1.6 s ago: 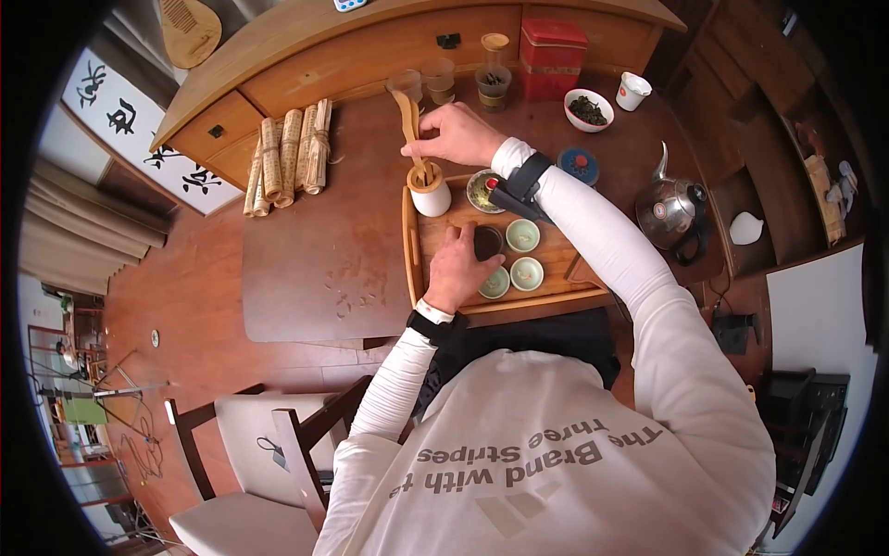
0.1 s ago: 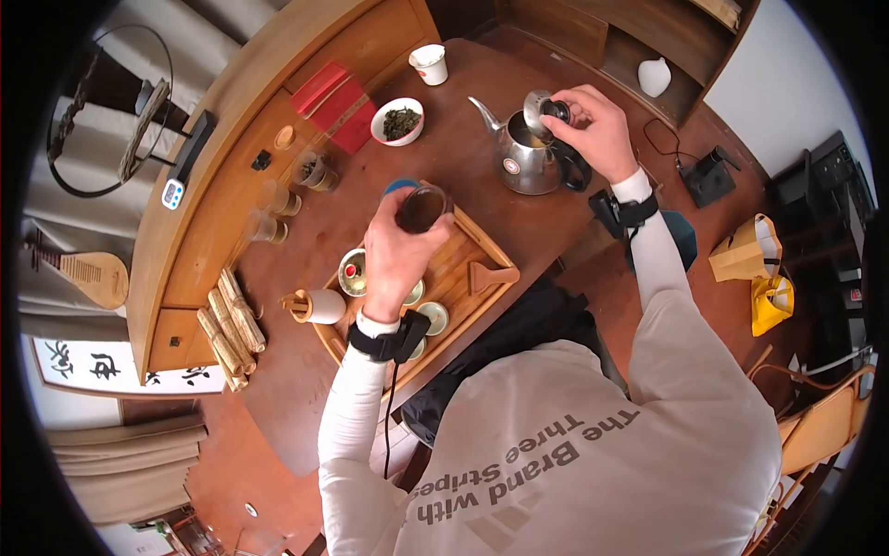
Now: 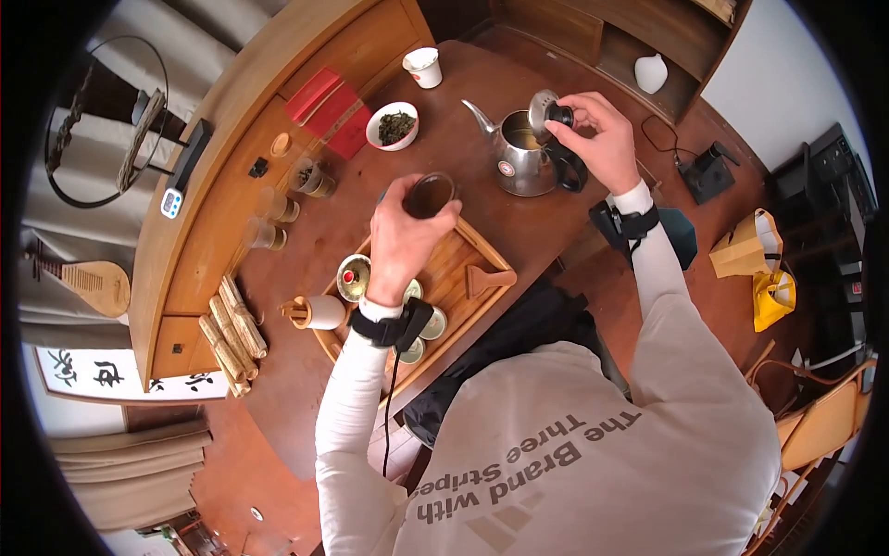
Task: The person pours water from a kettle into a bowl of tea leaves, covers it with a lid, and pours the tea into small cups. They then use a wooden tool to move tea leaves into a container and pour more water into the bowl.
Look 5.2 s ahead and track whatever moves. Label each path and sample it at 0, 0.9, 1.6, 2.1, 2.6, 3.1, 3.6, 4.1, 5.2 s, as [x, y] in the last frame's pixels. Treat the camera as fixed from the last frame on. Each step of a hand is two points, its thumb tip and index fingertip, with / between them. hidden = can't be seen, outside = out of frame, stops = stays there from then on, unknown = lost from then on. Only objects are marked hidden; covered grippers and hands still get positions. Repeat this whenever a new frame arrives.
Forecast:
dark brown tea cup: [428, 196] hidden [486, 127] [353, 326] [367, 325] stops
steel kettle lid with black knob: [547, 113] [571, 123] [557, 116] [515, 129] hidden hidden hidden [511, 136] [511, 136]
clear glass tea jar: [296, 156] [296, 156] [296, 156] [296, 156] [296, 156] [291, 156] [253, 162] [210, 266] [275, 384]
round wooden jar lid: [281, 145] [281, 145] [281, 145] [281, 145] [281, 145] [277, 149] [234, 149] [172, 264] [375, 211]
left hand: [452, 205]/[424, 182] [514, 107]/[536, 82] [501, 144]/[471, 114] [370, 328]/[340, 319] [381, 331]/[349, 321] [321, 369]/[299, 363] [276, 377]/[252, 370] [239, 270]/[191, 273] [290, 370]/[253, 362]
right hand: [551, 127]/[558, 107] [573, 140]/[585, 119] [559, 131]/[571, 110] [512, 130]/[520, 108] [328, 153]/[320, 126] [290, 160]/[273, 149] [250, 155]/[228, 155] [183, 285]/[172, 253] [351, 181]/[356, 217]

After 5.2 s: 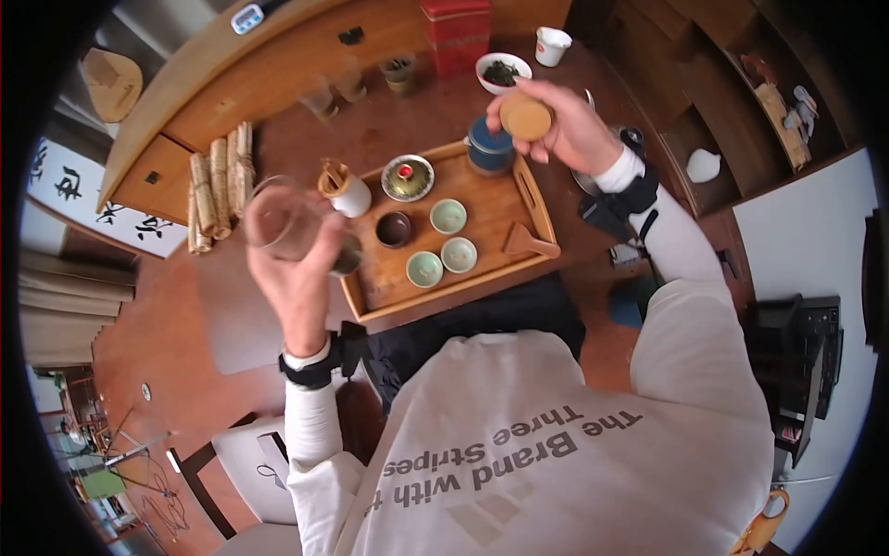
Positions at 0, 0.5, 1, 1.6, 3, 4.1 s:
clear glass tea jar: [301, 228] [315, 279] [349, 264] [324, 258] [318, 281] [322, 282]
round wooden jar lid: [525, 117] [525, 214] [579, 231] hidden [573, 235] [573, 235]
green gaiwan lid with red knob: [407, 177] [407, 177] [407, 177] [407, 177] [563, 205] hidden
left hand: [340, 217]/[294, 187] [343, 271]/[300, 249] [379, 260]/[336, 233] [361, 255]/[314, 230] [367, 282]/[305, 250] [361, 288]/[307, 252]
right hand: [522, 80]/[493, 112] [516, 222]/[511, 208] [576, 226]/[575, 217] [418, 173]/[417, 154] [560, 201]/[570, 197] [329, 152]/[328, 144]

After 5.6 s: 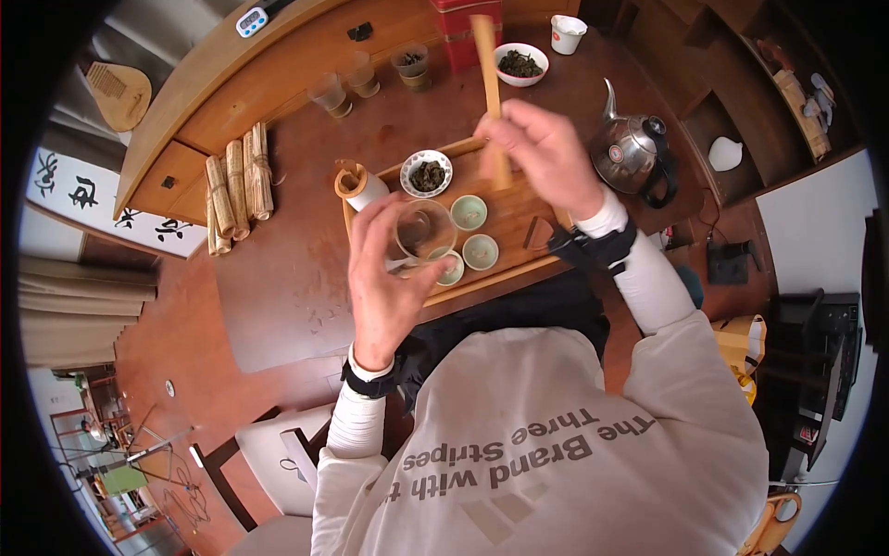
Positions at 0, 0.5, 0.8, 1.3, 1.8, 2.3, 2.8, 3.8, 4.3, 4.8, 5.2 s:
clear glass tea jar: [418, 235] [375, 204] [379, 199] [383, 194] [388, 189] [390, 191] [384, 193] [380, 196] [361, 196] [333, 250] [354, 262]
slim wooden tea tool: [492, 97] [523, 145] [534, 156] [496, 160] [472, 158] [476, 160] [474, 162] [476, 165] [507, 101] [488, 67] [590, 135]
left hand: [444, 260]/[411, 206] [400, 217]/[382, 169] [400, 207]/[392, 178] [399, 200]/[397, 177] [397, 194]/[399, 171] [404, 197]/[401, 173] [400, 199]/[398, 176] [393, 197]/[393, 178] [390, 191]/[346, 177] [358, 246]/[313, 231] [381, 262]/[334, 242]
right hand: [489, 129]/[473, 136] [553, 148]/[550, 147] [552, 156]/[550, 153] [511, 158]/[508, 158] [486, 154]/[484, 157] [494, 154]/[493, 158] [490, 157]/[488, 159] [495, 160]/[493, 162] [543, 122]/[523, 116] [506, 103]/[490, 98] [597, 164]/[579, 163]

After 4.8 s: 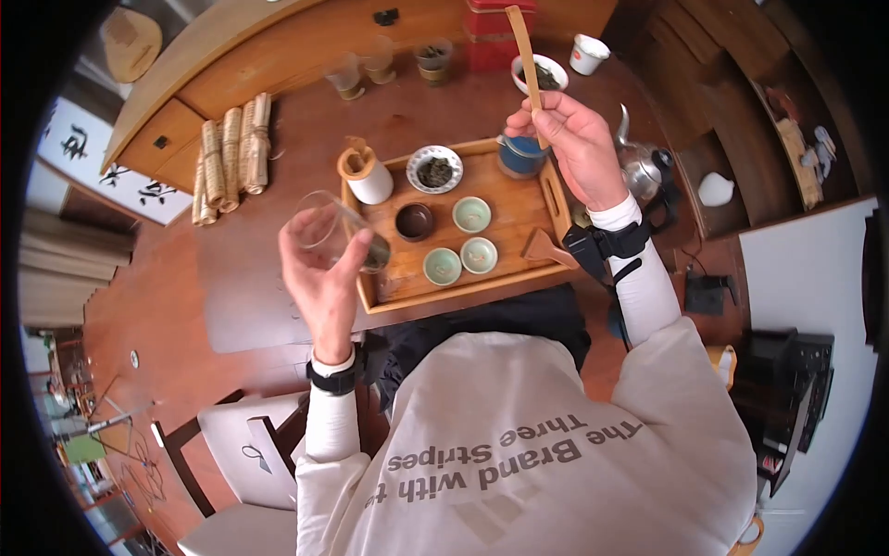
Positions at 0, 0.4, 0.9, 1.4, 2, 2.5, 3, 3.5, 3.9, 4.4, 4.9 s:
clear glass tea jar: [339, 234] [357, 250] [350, 275] [357, 271] [370, 233] [416, 230] [421, 231] [478, 238] [454, 243] [459, 253] [457, 252]
round wooden jar lid: [594, 247] [594, 247] [594, 247] [594, 247] [594, 247] [595, 252] [598, 252] [571, 193] [475, 225] [492, 237] [493, 238]
slim wooden tea tool: [529, 75] [608, 157] [390, 117] [355, 151] hidden hidden hidden hidden hidden hidden hidden
left hand: [367, 233]/[319, 211] [388, 253]/[340, 226] [379, 282]/[325, 255] [385, 282]/[333, 254] [409, 243]/[358, 210] [459, 256]/[415, 206] [463, 256]/[421, 206] [502, 265]/[474, 215] [484, 267]/[450, 223] [473, 277]/[454, 229] [471, 280]/[455, 230]
right hand: [541, 114]/[524, 105] [612, 185]/[593, 182] [394, 146]/[393, 149] [351, 155]/[354, 141] [603, 246]/[610, 223] [591, 263]/[603, 238] [591, 265]/[606, 241] [581, 208]/[585, 168] [502, 250]/[489, 226] [507, 277]/[487, 222] [504, 268]/[477, 209]

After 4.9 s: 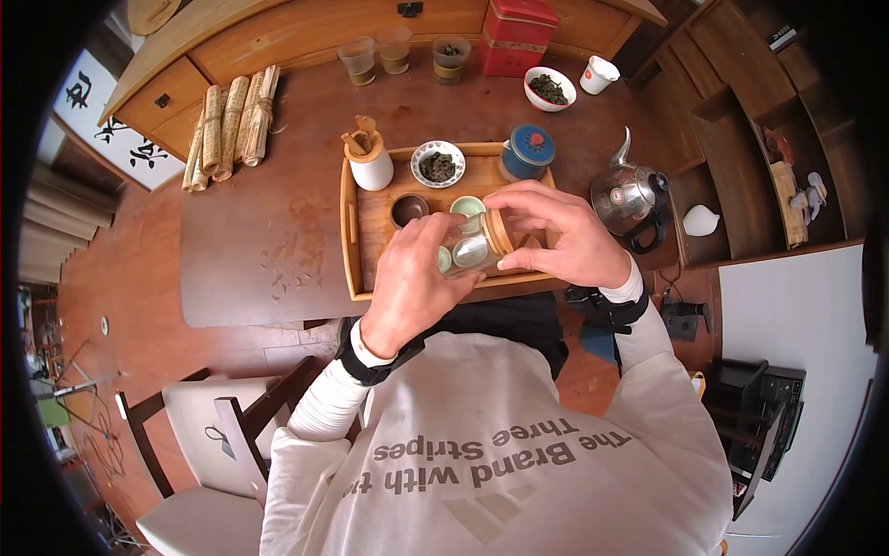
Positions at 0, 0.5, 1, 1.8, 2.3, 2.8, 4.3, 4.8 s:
clear glass tea jar: [457, 246] [451, 246] [450, 216] [457, 24] [459, 30] [468, 32] stops
round wooden jar lid: [499, 235] [496, 235] [488, 201] [454, 4] [462, 13] [470, 15] stops
green gaiwan lid with red knob: [577, 228] [577, 228] [577, 228] [577, 228] [577, 228] [577, 228] [516, 209] [525, 215]
left hand: [468, 275]/[459, 223] [466, 262]/[464, 215] [463, 244]/[451, 184] [347, 240]/[341, 216] [349, 239]/[341, 214] unknown
right hand: [505, 266]/[486, 204] [506, 267]/[485, 205] [477, 235]/[465, 170] [461, 20]/outside [467, 31]/[457, 8] [579, 38]/[580, 34] [521, 212]/[519, 200] [597, 211]/[606, 198]

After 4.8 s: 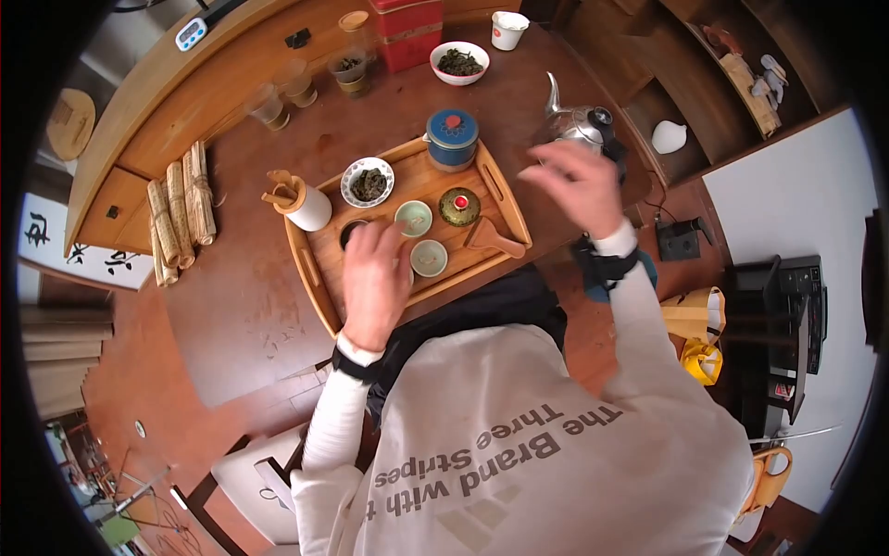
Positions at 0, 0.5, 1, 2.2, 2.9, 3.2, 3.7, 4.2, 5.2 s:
steel gooseneck kettle: [581, 135] [577, 145] [609, 124] [450, 173] [460, 160] [461, 153] [468, 154] [477, 165] [581, 152]
steel kettle lid with black knob: [599, 120] [599, 120] [636, 87] [372, 166] [372, 151] [373, 141] [381, 138] [407, 132] [600, 120]
green gaiwan lid with red knob: [460, 206] [467, 206] [396, 208] [313, 268] [311, 269] [312, 270] [312, 271] [314, 267] [374, 178]
left hand: [401, 247]/[402, 227] [464, 207]/[461, 202] [397, 223]/[389, 207] [324, 277]/[310, 266] [323, 279]/[309, 267] [324, 279]/[310, 268] [323, 279]/[309, 268] [322, 274]/[309, 262] [371, 178]/[365, 171]
right hand: [536, 174]/[542, 156] [606, 160]/[605, 166] [664, 138]/[658, 159] [445, 151]/[462, 147] [451, 133]/[473, 128] [454, 122]/[475, 114] [468, 126]/[482, 121] [505, 135]/[512, 137] [607, 160]/[610, 164]

